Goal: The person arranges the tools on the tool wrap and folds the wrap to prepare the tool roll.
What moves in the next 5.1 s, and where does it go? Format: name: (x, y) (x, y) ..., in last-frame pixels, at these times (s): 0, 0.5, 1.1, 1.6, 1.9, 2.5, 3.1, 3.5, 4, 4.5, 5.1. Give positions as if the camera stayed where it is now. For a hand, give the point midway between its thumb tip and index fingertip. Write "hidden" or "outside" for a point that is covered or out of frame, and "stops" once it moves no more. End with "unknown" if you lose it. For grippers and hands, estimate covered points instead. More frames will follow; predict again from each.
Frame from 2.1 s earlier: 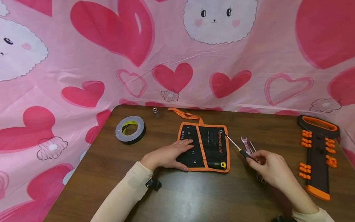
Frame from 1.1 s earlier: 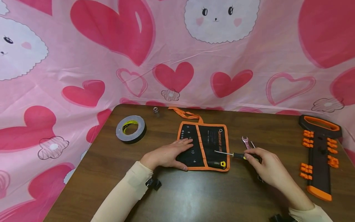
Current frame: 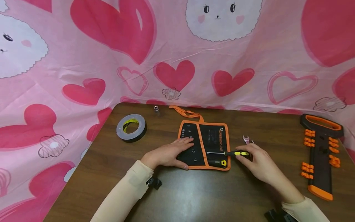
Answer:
black screwdriver with yellow spots: (229, 154) (224, 153) (220, 153) (217, 152) (215, 153) (213, 152) stops
right hand: (237, 155) (232, 155) (227, 156) (223, 155) (222, 155) (221, 155) (219, 153) (219, 153) (219, 153) (218, 154) (216, 153)

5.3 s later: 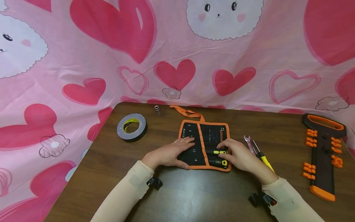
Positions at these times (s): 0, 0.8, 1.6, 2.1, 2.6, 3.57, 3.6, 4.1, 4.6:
right hand: (219, 153) (217, 153) (218, 152) (219, 154) (218, 154) (214, 153) (214, 153) (224, 154) (235, 153)

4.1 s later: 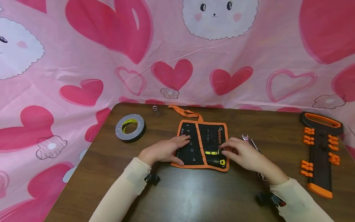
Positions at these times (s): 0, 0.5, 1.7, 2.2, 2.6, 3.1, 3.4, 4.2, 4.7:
larger silver combination wrench: (246, 139) (246, 139) (246, 139) (246, 139) (246, 139) (251, 156) (251, 157) (250, 153) (244, 145)
right hand: (222, 153) (233, 152) (255, 158) (256, 161) (256, 162) (256, 161) (254, 163) (256, 156) (258, 148)

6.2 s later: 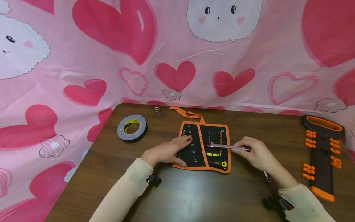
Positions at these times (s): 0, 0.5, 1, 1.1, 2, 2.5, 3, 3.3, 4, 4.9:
larger silver combination wrench: (229, 147) (225, 147) (222, 146) (222, 145) (218, 145) (214, 146) (217, 147) stops
right hand: (234, 151) (230, 150) (228, 148) (228, 148) (225, 147) (220, 148) (225, 151) (226, 150) (231, 150) (225, 149)

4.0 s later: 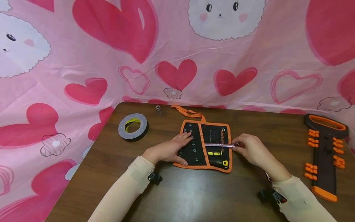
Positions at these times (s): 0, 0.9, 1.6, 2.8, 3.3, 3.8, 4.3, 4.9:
larger silver combination wrench: (221, 146) (219, 145) (214, 145) stops
yellow-handled screwdriver: (270, 153) (270, 153) (270, 153) (270, 153) (270, 153) (270, 153) (270, 153) (277, 158)
right hand: (232, 149) (227, 148) (221, 147) (221, 146) (237, 148) (257, 151) (274, 159) (276, 164)

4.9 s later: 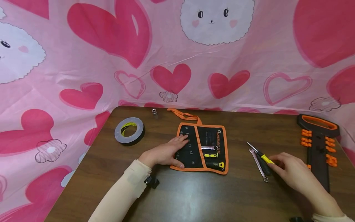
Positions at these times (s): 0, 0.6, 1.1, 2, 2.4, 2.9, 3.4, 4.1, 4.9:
yellow-handled screwdriver: (264, 157) (265, 154) (262, 150) (248, 143) (240, 141) (231, 141) (223, 140) (214, 141) (207, 140)
right hand: (271, 164) (273, 162) (272, 158) (259, 149) (252, 145) (241, 144) (232, 143) (223, 142) (215, 141)

